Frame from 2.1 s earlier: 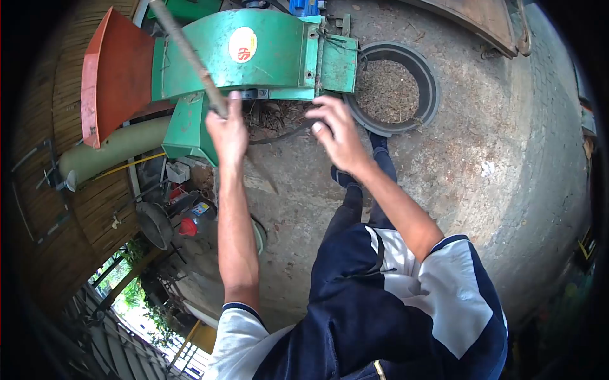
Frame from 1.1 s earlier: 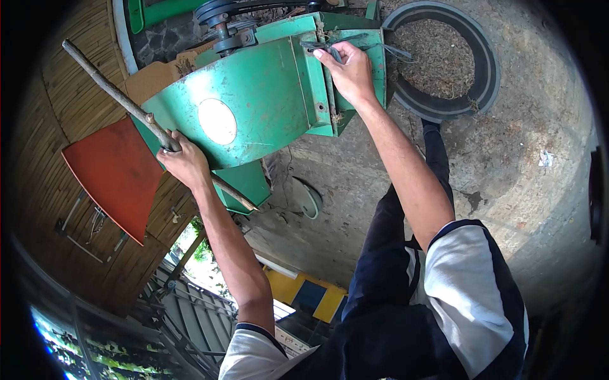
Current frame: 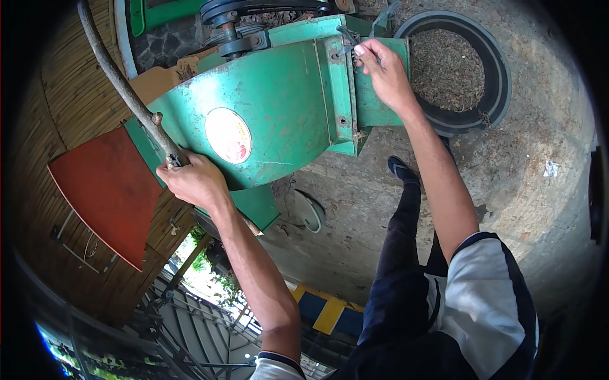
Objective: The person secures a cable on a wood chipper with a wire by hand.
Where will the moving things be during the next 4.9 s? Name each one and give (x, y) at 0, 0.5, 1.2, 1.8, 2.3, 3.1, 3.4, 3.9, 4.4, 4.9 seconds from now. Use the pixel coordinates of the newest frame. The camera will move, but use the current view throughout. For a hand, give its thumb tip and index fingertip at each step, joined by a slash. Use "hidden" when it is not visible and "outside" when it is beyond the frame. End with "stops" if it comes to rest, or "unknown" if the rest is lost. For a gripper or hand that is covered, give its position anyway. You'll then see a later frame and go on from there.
black rubber strap: (366, 46) (375, 62) (389, 59) (367, 69) (376, 68) (371, 82) (379, 89) (416, 114) (402, 119) (337, 124)
left hand: (179, 147)/(173, 160) (180, 147)/(175, 161) (180, 146)/(177, 161) (181, 147)/(177, 160) (180, 145)/(177, 161) (180, 147)/(176, 161) (181, 146)/(177, 160) (182, 149)/(174, 161) (185, 155)/(174, 155) (184, 160)/(171, 158)
right hand: (357, 47)/(356, 53) (368, 63)/(363, 58) (394, 62)/(406, 39) (357, 66)/(361, 62) (365, 67)/(368, 65) (371, 80)/(378, 89) (379, 87)/(384, 91) (443, 142)/(441, 144) (437, 91)/(455, 64) (338, 70)/(348, 61)

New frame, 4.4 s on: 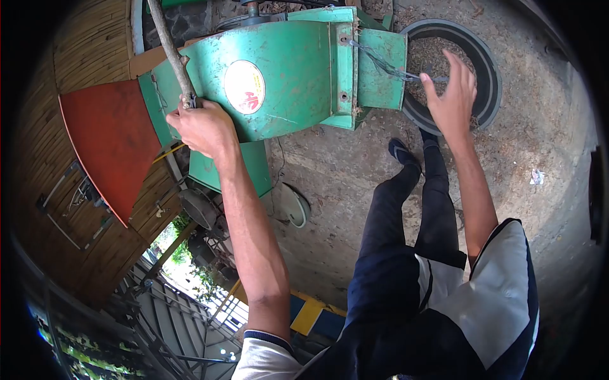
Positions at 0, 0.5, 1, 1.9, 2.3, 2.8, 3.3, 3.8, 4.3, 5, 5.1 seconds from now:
long wooden stick: (186, 85) (193, 82) (188, 84) (193, 72) (187, 85) (184, 102) (200, 116) (198, 154) (241, 271) hidden hidden
black rubber strap: (400, 74) (342, 81) (363, 110) (247, 339) outside outside (294, 370) (437, 332) (350, 361) hidden hidden
left hand: (197, 105)/(185, 105) (196, 107)/(183, 106) (193, 107)/(188, 110) (190, 108)/(186, 107) (192, 111)/(185, 110) (200, 124)/(193, 119) (215, 143)/(198, 129) (221, 163)/(216, 150) (276, 246)/(280, 226) outside/(496, 378) outside
right hand: (429, 72)/(445, 51) (347, 48)/(355, 42) (347, 42)/(360, 39) (341, 193)/(354, 193) (526, 254)/(528, 251) (432, 122)/(455, 91) (372, 72)/(376, 68) (501, 283)/(522, 273) outside (534, 345)/(536, 336) (518, 378)/(523, 369)

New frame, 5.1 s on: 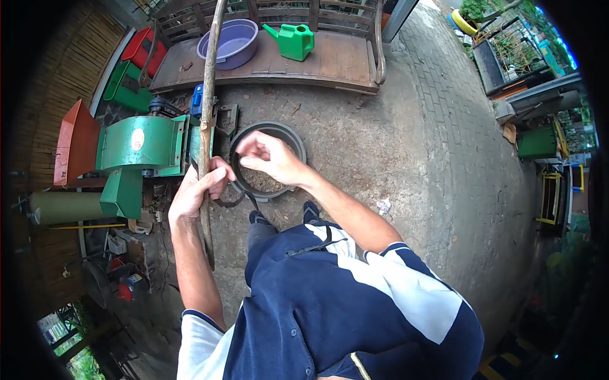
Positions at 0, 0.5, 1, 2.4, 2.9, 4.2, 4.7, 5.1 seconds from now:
long wooden stick: (206, 141) (225, 152) (227, 148) (136, 184) hidden hidden hidden hidden
black rubber strap: (231, 199) (273, 228) (200, 201) (140, 93) (211, 101) (229, 125) (222, 133) (219, 150)
left hand: (223, 167)/(227, 176) (230, 206)/(240, 222) (237, 207)/(243, 204) (216, 130)/(223, 129) (232, 122)/(238, 124) (224, 126)/(225, 127) (217, 126)/(219, 129) (207, 127)/(209, 131)
right hand: (243, 159)/(242, 156) (234, 176)/(210, 179) (224, 183)/(224, 183) (203, 107)/(199, 112) (230, 118)/(229, 119) (231, 112)/(229, 115) (220, 121)/(222, 120) (214, 127)/(213, 125)

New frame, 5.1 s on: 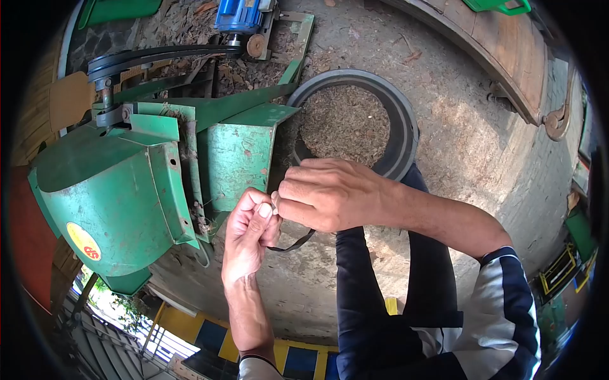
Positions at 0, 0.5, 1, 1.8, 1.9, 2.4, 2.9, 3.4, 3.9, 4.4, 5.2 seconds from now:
black rubber strap: (297, 244) (273, 232) (241, 221) (235, 202) (237, 203) (236, 204) (239, 202) (239, 205) (239, 206) (244, 206) (223, 205)
left hand: (265, 204)/(271, 208) (262, 210)/(261, 214) (239, 212)/(229, 208) (164, 170)/(163, 165) (166, 170)/(164, 166) (171, 170)/(170, 160) (178, 163)/(173, 152) (168, 165)/(168, 155) (170, 159)/(171, 154) (171, 163)/(169, 162) (175, 174)/(160, 161)
right hand: (291, 207)/(287, 203) (276, 217)/(272, 204) (235, 197)/(259, 215) (241, 156)/(251, 159) (242, 158)/(253, 162) (228, 172)/(233, 168) (220, 172)/(223, 168) (211, 159)/(206, 143) (202, 159)/(196, 155) (200, 157)/(189, 156) (207, 151)/(207, 145)

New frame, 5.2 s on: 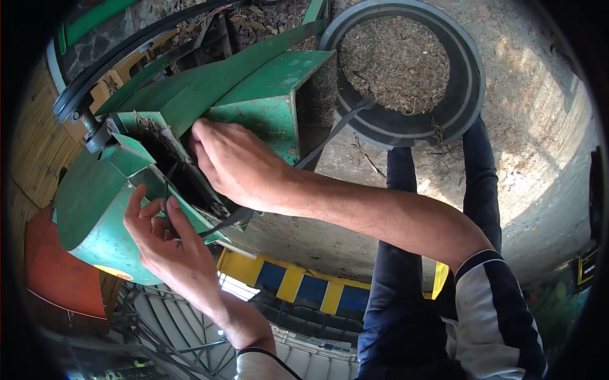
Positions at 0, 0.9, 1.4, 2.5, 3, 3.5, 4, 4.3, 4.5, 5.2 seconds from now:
black rubber strap: (238, 218) (234, 202) (288, 213) (256, 226) (274, 233) (274, 213) (292, 181) (315, 210) (339, 256) (349, 324)
left hand: (169, 198)/(148, 187) (164, 197)/(150, 195) (170, 208)/(166, 200) (164, 203)/(166, 199) (174, 205)/(176, 204) (276, 189)/(280, 163) (257, 175)/(258, 146) (260, 230)/(269, 186) (258, 259)/(283, 243) (233, 272)/(255, 271)
right hand: (205, 149)/(203, 142) (248, 121)/(246, 107) (345, 127)/(347, 114) (251, 149)/(252, 146) (286, 88)/(270, 117) (437, 179)/(400, 163) (461, 107)/(444, 105) (486, 83)/(477, 79) (390, 281)/(385, 176) (546, 301)/(546, 293)

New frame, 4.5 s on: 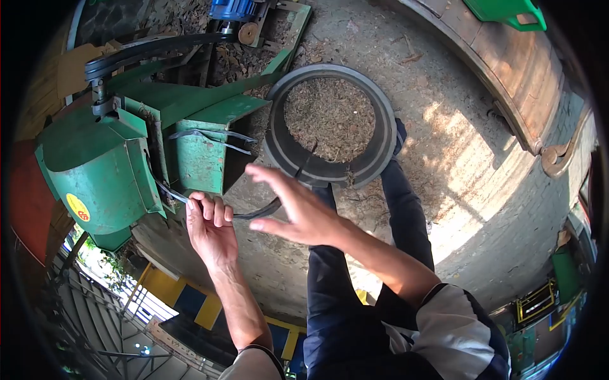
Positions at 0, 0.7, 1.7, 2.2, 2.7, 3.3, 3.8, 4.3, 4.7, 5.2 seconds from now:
black rubber strap: (228, 214) (225, 252) (218, 215) (189, 228) (178, 226) (141, 239) (141, 170) (161, 162) (170, 163) (187, 140)
left hand: (185, 203)/(200, 196) (168, 212)/(181, 212) (326, 271)/(321, 265) (255, 208)/(258, 204) (177, 268)/(165, 257) (148, 247)/(152, 238) (135, 189)/(126, 190) (154, 175)/(163, 171) (167, 172)/(169, 166) (194, 151)/(187, 152)
right hand: (252, 229)/(254, 168) (391, 274)/(396, 272) (418, 224)/(436, 241) (224, 236)/(226, 222) (206, 232)/(210, 219) (184, 193)/(178, 172) (170, 150)/(164, 141) (172, 148)/(179, 145) (176, 147)/(184, 143) (189, 140)/(188, 135)

